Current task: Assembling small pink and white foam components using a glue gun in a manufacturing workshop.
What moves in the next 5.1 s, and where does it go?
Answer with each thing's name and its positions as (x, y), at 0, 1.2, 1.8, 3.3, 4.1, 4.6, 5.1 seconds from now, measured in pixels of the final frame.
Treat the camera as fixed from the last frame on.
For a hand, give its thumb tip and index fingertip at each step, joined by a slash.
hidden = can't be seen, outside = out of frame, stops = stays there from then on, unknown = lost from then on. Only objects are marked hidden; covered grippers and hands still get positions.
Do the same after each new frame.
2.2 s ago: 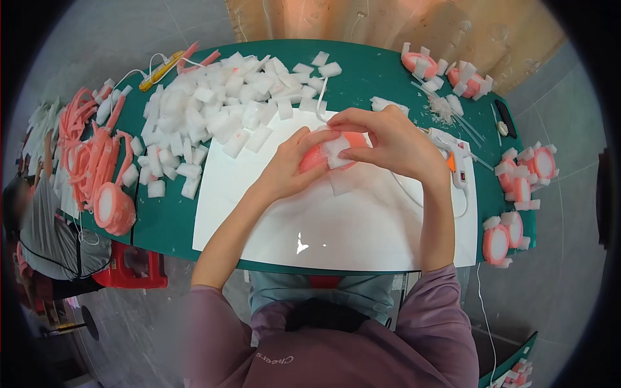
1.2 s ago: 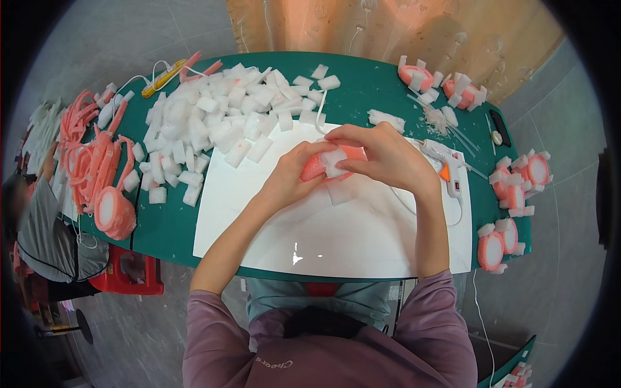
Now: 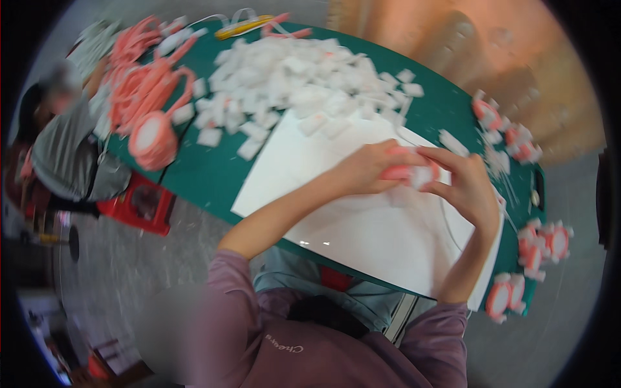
pink ring with white foam blocks: (412, 172) (416, 166) (399, 168) (400, 168) stops
left hand: (401, 182)/(421, 165) (411, 177)/(425, 162) (400, 185)/(415, 164) (383, 174)/(401, 154) (390, 179)/(406, 158) stops
right hand: (424, 194)/(421, 159) (444, 165)/(436, 135) (414, 171)/(411, 147) (410, 180)/(405, 148) (413, 181)/(412, 153) stops

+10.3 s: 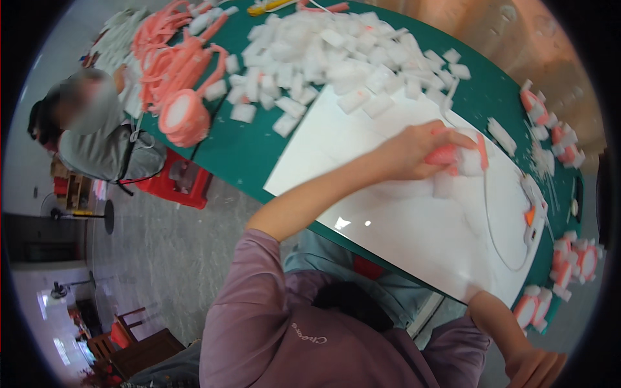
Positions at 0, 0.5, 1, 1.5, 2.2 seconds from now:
left hand: (442, 166)/(465, 148) (430, 155)/(458, 136) (430, 154)/(459, 137) (441, 156)/(463, 134) (443, 156)/(458, 122)

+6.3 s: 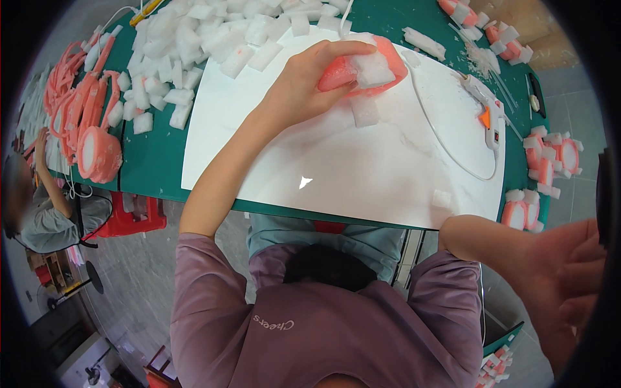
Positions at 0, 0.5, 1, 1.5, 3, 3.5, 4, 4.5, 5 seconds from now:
pink ring with white foam blocks: (365, 68) (362, 67) (362, 72) (351, 70) (349, 69) (372, 71) (370, 70) (369, 69) (362, 70)
left hand: (351, 86)/(366, 52) (346, 82)/(360, 46) (337, 84)/(356, 51) (328, 81)/(336, 47) (330, 81)/(334, 48) (353, 89)/(370, 56) unknown

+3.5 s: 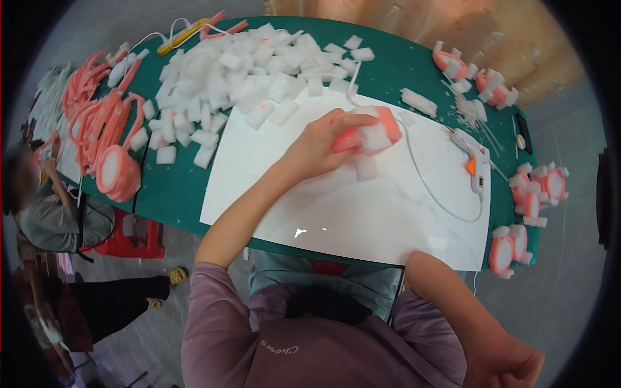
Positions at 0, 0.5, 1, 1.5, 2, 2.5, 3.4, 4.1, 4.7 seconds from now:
pink ring with white foam blocks: (369, 133) (368, 132) (367, 131) (361, 132) (358, 134) (355, 131) (356, 131) (367, 131) (366, 131)

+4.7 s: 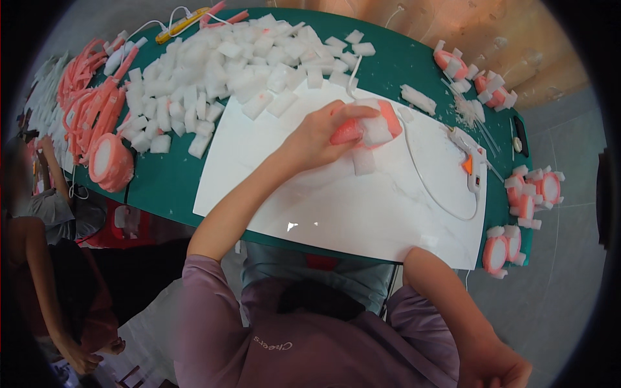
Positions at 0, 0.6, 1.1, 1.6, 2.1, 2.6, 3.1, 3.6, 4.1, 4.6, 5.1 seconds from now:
pink ring with white foam blocks: (369, 124) (374, 129) (367, 138) (370, 121) (361, 125) (366, 124) (359, 126) (455, 166) (535, 268) (523, 245) (528, 249)
left hand: (357, 141)/(372, 113) (359, 123)/(375, 93) (357, 128)/(374, 98) (350, 132)/(368, 106) (352, 136)/(364, 108) (352, 139)/(365, 109) (345, 147)/(362, 105) (338, 99)/(339, 71) (332, 106)/(341, 105) (303, 222)/(306, 221) (296, 310)/(328, 278)

